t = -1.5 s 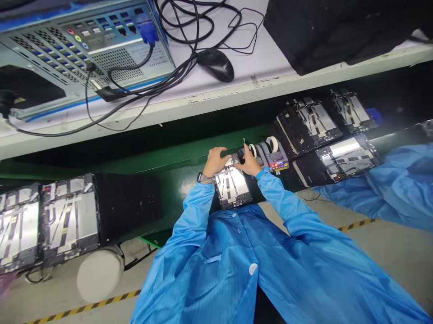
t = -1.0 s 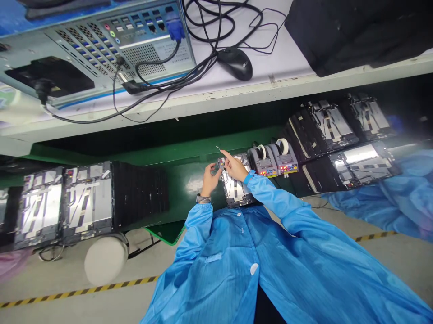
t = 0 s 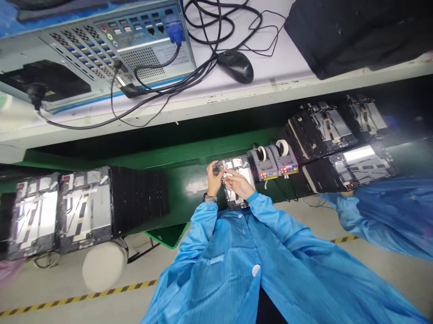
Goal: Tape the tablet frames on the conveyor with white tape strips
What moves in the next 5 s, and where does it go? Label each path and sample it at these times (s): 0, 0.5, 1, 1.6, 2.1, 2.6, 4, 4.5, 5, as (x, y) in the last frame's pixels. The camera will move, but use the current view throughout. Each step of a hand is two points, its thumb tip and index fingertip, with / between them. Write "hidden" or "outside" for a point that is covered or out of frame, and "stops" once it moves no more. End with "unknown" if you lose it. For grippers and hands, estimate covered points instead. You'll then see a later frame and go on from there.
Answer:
silver and black tablet frame: (237, 184) (237, 184) (237, 184) (237, 184) (237, 182) (202, 188) (192, 189) stops
white tape strip: (266, 184) (266, 184) (266, 184) (266, 184) (266, 184) (266, 184) (224, 171) (224, 172) (228, 170)
left hand: (222, 171)/(217, 162) (223, 171)/(223, 165) (222, 171)/(224, 166) (223, 169)/(224, 166) (224, 177)/(216, 169) (190, 194)/(186, 187) (218, 176)/(219, 173) (222, 174)/(219, 173) (223, 175)/(221, 173)
right hand: (229, 178)/(224, 171) (232, 173)/(225, 171) (233, 173)/(227, 174) (234, 176)/(224, 169) (254, 188)/(254, 180) (235, 199)/(232, 189) unknown

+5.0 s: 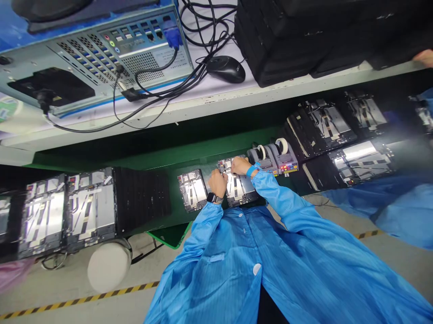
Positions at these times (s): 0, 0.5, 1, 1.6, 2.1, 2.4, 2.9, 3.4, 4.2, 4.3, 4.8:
white tape strip: (228, 169) (232, 170) (236, 172) (236, 173) hidden hidden hidden hidden hidden hidden hidden
white tape strip: (287, 175) (287, 175) (287, 175) (287, 175) (287, 175) (287, 175) (287, 176) (286, 175) (260, 142) (250, 140) (243, 135)
left hand: (223, 174)/(221, 172) (224, 175)/(221, 172) (243, 191)/(241, 179) (243, 191)/(240, 179) (243, 191)/(241, 178) (239, 187)/(232, 175) (237, 184)/(232, 174) (239, 177)/(235, 168) (241, 162)/(235, 155) stops
right hand: (229, 172)/(232, 172) (236, 171)/(238, 173) (237, 170)/(238, 171) (237, 170)/(238, 172) (237, 169)/(241, 171) (244, 168)/(249, 172) (291, 174)/(290, 179) (289, 175)/(292, 178) (253, 162)/(262, 148) (247, 160)/(252, 143) (244, 160)/(245, 137)

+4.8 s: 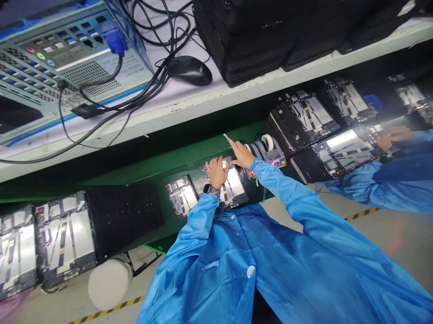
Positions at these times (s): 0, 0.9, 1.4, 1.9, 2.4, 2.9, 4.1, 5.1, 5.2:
white tape strip: (226, 137) (219, 146) (227, 142) (231, 146) (238, 145) (232, 147) (198, 162) (208, 176) (208, 176)
left hand: (228, 165)/(222, 157) (228, 164)/(223, 159) (229, 164)/(223, 159) (229, 164)/(223, 159) (217, 161)/(214, 156) (198, 182)/(198, 179) (210, 175)/(207, 172) (210, 174)/(204, 167) (210, 174)/(205, 167)
right hand: (231, 162)/(228, 138) (231, 165)/(221, 147) (230, 166)/(228, 142) (230, 167)/(233, 147) (234, 164)/(239, 147) (232, 167)/(235, 148) (213, 171)/(203, 163) (217, 179)/(212, 174) (217, 179)/(212, 174)

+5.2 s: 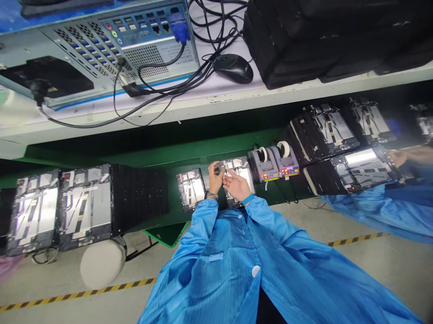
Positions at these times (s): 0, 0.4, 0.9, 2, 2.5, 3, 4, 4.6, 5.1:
silver and black tablet frame: (237, 183) (237, 183) (237, 183) (237, 182) (198, 189) (189, 189) stops
white tape strip: (266, 186) (266, 186) (266, 186) (266, 186) (266, 186) (266, 186) (225, 174) stops
left hand: (223, 170)/(219, 163) (223, 170)/(223, 164) (223, 170)/(225, 166) (224, 175)/(217, 168) (186, 192)/(184, 187) (178, 193)/(176, 189) (218, 177)/(218, 175) (223, 175)/(221, 174) (225, 176)/(222, 173)
right hand: (232, 175)/(227, 169) (233, 174)/(226, 170) (232, 173)/(226, 173) (252, 186)/(252, 179) (230, 199)/(227, 191) (272, 180)/(272, 182) unknown

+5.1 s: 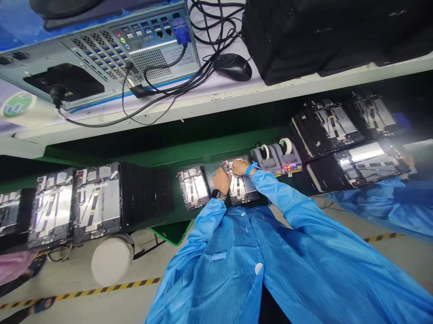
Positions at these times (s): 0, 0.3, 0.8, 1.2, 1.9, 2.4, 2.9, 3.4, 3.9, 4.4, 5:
white tape strip: (229, 169) (236, 169) (240, 174) (240, 174) hidden hidden hidden hidden hidden hidden hidden
white tape strip: (290, 176) (290, 176) (290, 176) (290, 176) (290, 176) (289, 174) (288, 176) (290, 178) (250, 142) (241, 143) (241, 150)
left hand: (227, 174)/(225, 171) (226, 176)/(224, 171) (244, 190)/(244, 178) (244, 190)/(245, 178) (240, 186)/(236, 175) (239, 187)/(235, 176) (239, 188)/(237, 177) (249, 167)/(243, 158) (244, 164)/(240, 155) stops
right hand: (232, 174)/(234, 173) (238, 173)/(240, 172) (241, 171)/(243, 173) (241, 171)/(243, 173) (246, 169)/(252, 171) (291, 173)/(293, 178) (290, 176)/(293, 178) (291, 178)/(300, 180) (251, 159)/(253, 142) (246, 162)/(244, 143) (249, 164)/(243, 151)

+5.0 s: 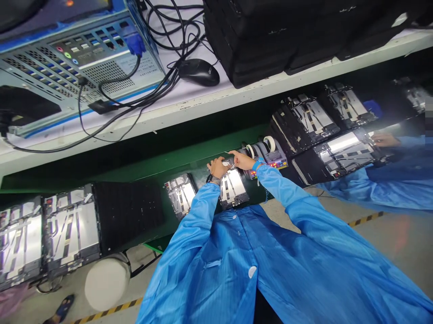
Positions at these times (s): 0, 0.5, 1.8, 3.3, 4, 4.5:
white tape strip: (227, 152) (225, 152) (232, 144) (212, 162) (214, 177) (213, 175)
left hand: (231, 165)/(225, 160) (231, 165)/(225, 160) (233, 165)/(225, 159) (214, 174)/(210, 171) (213, 175)/(211, 168) (213, 175)/(214, 170)
right hand: (236, 165)/(228, 154) (235, 165)/(226, 153) (236, 157)/(234, 146) (216, 174)/(215, 165) (221, 174)/(215, 175) (222, 171)/(215, 174)

